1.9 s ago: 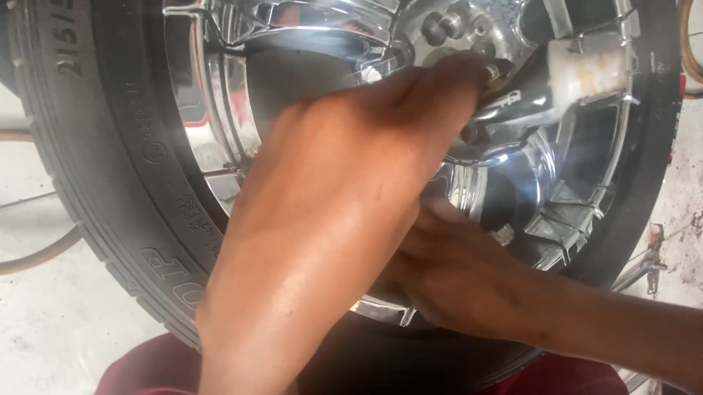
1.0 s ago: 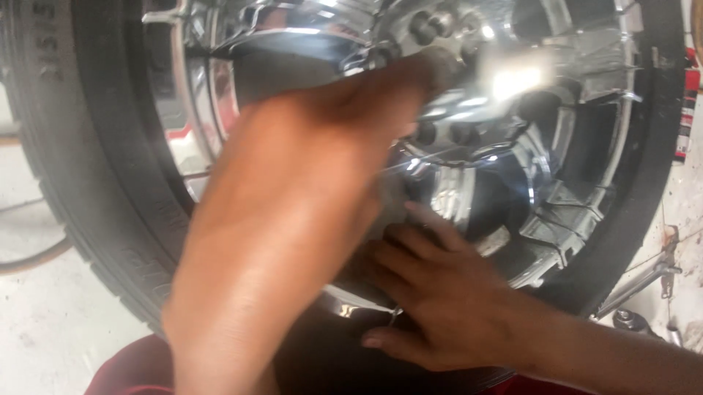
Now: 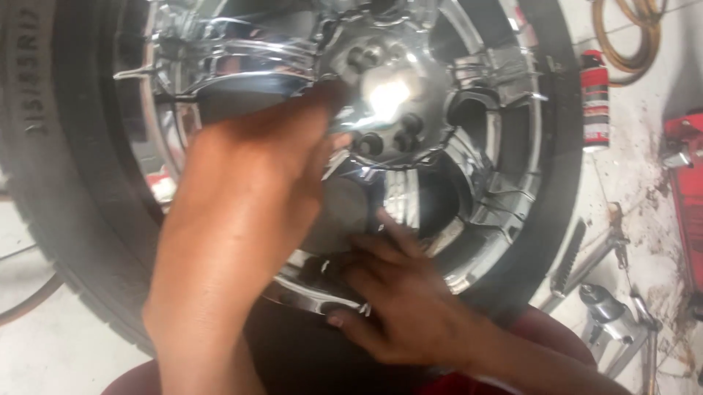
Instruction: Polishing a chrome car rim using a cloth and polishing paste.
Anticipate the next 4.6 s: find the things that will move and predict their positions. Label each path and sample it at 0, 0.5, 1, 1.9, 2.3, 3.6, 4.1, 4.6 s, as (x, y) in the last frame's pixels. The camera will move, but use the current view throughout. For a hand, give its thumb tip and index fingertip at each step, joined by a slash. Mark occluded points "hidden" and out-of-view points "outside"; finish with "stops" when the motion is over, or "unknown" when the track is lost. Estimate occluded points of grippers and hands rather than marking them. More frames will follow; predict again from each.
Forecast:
black polishing paste tube with white nozzle: (351, 113) (344, 124) (336, 126) (334, 157) (353, 159) (374, 179) (355, 166) (360, 152)
small stained beige cloth: hidden hidden hidden (463, 266) (437, 273) (440, 263) (438, 290) hidden
left hand: (331, 138)/(345, 94) (349, 146)/(347, 107) (345, 141)/(349, 100) (328, 172)/(365, 113) (326, 173)/(359, 118) (318, 200)/(375, 143) (305, 200)/(363, 143) (306, 186)/(352, 115)
right hand: (330, 319)/(337, 281) (338, 333)/(353, 283) (419, 291)/(415, 270) (387, 323)/(385, 284) (377, 332)/(380, 284) (394, 254)/(426, 171) (399, 289)/(405, 214) (416, 365)/(370, 266)

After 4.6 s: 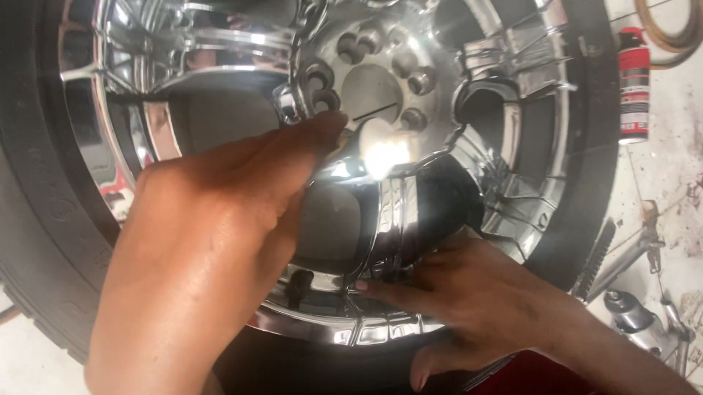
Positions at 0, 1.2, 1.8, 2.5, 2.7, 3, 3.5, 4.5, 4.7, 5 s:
black polishing paste tube with white nozzle: (343, 159) (365, 159) (371, 159) (360, 155) (361, 162) (351, 160) (347, 164) (364, 168) stops
small stained beige cloth: hidden hidden hidden (410, 286) (393, 292) (369, 300) (370, 299) (355, 290) (358, 289) (362, 289)
left hand: (280, 200)/(329, 115) (279, 208)/(337, 120) (279, 213)/(336, 121) (289, 215)/(326, 122) (290, 208)/(325, 124) (279, 218)/(317, 126) (273, 216)/(313, 134) (284, 219)/(326, 132) (291, 218)/(330, 135) (295, 209)/(334, 135)
right hand: (416, 392)/(365, 280) (406, 337)/(376, 286) (452, 327)/(415, 282) (438, 297)/(422, 261) (370, 324)/(340, 296) (377, 321)/(366, 287) (384, 321)/(377, 288) (365, 349)/(347, 291) (386, 316)/(377, 288) (358, 352)/(345, 290)

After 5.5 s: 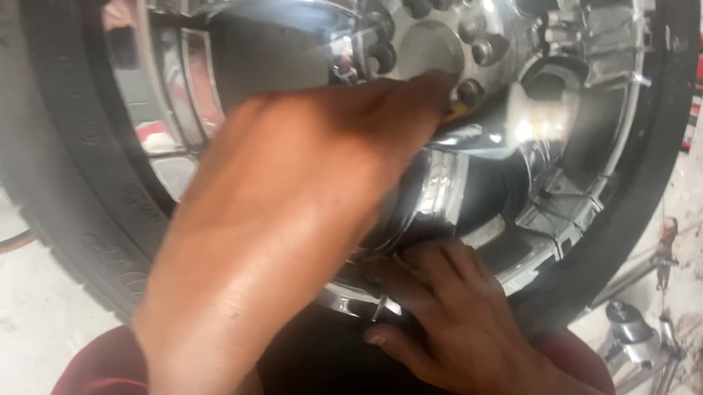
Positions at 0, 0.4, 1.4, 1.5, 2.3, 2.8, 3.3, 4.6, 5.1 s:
black polishing paste tube with white nozzle: (472, 126) (465, 124) (441, 131) (446, 130) (423, 132) (456, 171) (454, 176) (442, 176) (444, 178)
small stained beige cloth: (396, 271) (405, 271) (398, 266) (395, 265) (476, 283) (572, 309) (541, 301) (536, 312) (537, 315)
left hand: (368, 164)/(430, 89) (363, 159)/(424, 80) (335, 180)/(418, 89) (337, 175)/(419, 92) (362, 150)/(445, 80) (384, 172)/(494, 111) (378, 184)/(492, 124) (350, 195)/(482, 128) (348, 193)/(478, 130)
right hand: (375, 339)/(369, 267) (391, 341)/(388, 279) (384, 334)/(386, 279) (371, 340)/(375, 276) (411, 263)/(438, 279) (532, 266)/(592, 239) (483, 253)/(558, 194) (479, 251)/(545, 186) (479, 254)/(545, 191)

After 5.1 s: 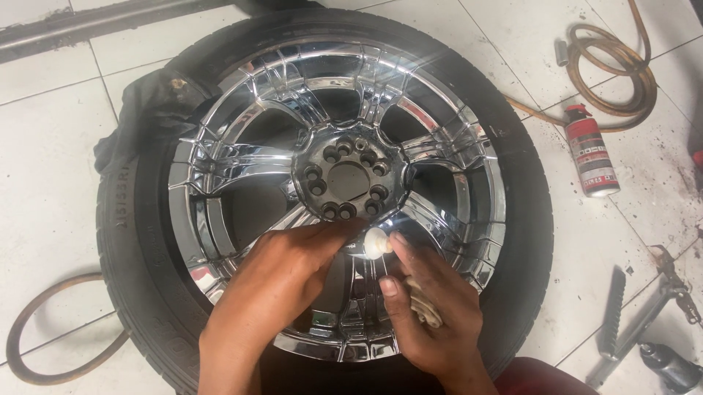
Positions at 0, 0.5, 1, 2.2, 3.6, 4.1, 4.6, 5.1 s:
small stained beige cloth: (423, 304) (461, 314) (438, 316) hidden hidden (401, 291) (417, 303) (400, 308)
left hand: (310, 266)/(358, 218) (308, 270)/(351, 218) (304, 268)/(337, 213) (330, 252)/(340, 212) (327, 259)/(341, 216) (322, 258)/(341, 214) (317, 257)/(337, 215) (313, 257)/(334, 217)
right hand: (386, 279)/(398, 237) (476, 305)/(429, 263) (440, 365)/(399, 306) (436, 346)/(414, 311) (426, 356)/(403, 311) (405, 309)/(403, 283) (425, 309)/(421, 297) (406, 329)/(393, 307)

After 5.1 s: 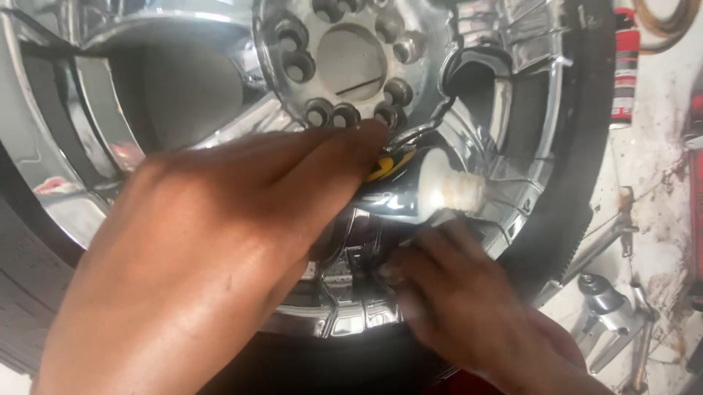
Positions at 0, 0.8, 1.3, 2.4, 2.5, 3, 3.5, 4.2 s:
black polishing paste tube with white nozzle: (390, 187) (397, 176) (411, 179) (410, 168) (396, 171) (404, 182) (405, 185) (429, 172)
small stained beige cloth: (393, 272) (443, 253) (388, 276) (390, 265) (418, 257) (425, 256) (415, 263) (401, 268)
left hand: (299, 204)/(362, 129) (308, 202)/(362, 126) (316, 206)/(362, 129) (322, 187)/(366, 127) (310, 190)/(362, 125) (301, 205)/(387, 123) (315, 195)/(386, 128) (315, 207)/(416, 113)
right hand: (396, 300)/(385, 271) (445, 269)/(454, 221) (428, 295)/(375, 271) (434, 283)/(382, 267) (457, 272)/(411, 255) (453, 284)/(409, 264) (447, 278)/(404, 262) (428, 301)/(386, 279)

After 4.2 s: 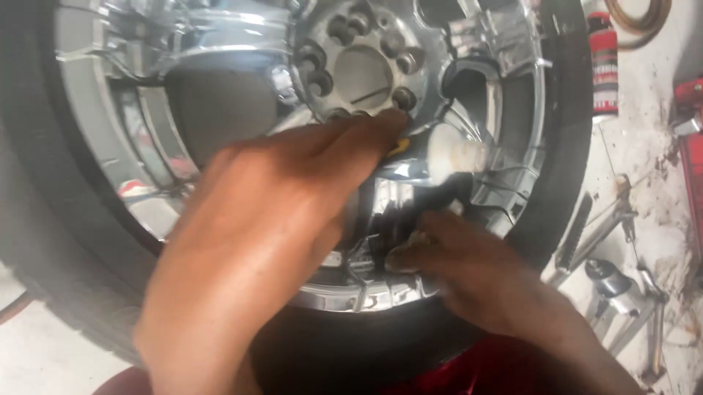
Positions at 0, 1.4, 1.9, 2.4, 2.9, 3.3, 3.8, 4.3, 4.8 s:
black polishing paste tube with white nozzle: (404, 158) (391, 172) (383, 172) (388, 185) (385, 201) (389, 205) stops
small stained beige cloth: (406, 255) hidden hidden (463, 209) (511, 238) (500, 266) (489, 269) (488, 273) (486, 276)
left hand: (321, 194)/(388, 114) (358, 164)/(363, 121) (351, 168)/(363, 118) (319, 215)/(390, 138) (326, 231)/(397, 166) (333, 230)/(406, 169) (325, 236)/(406, 167) stops
right hand: (434, 282)/(394, 264) (461, 279)/(457, 255) (440, 278)/(409, 276) (474, 227)/(451, 211) (474, 220)/(498, 217) (453, 247)/(503, 202) (435, 250)/(477, 192) (436, 251)/(476, 195) (436, 249)/(469, 196)

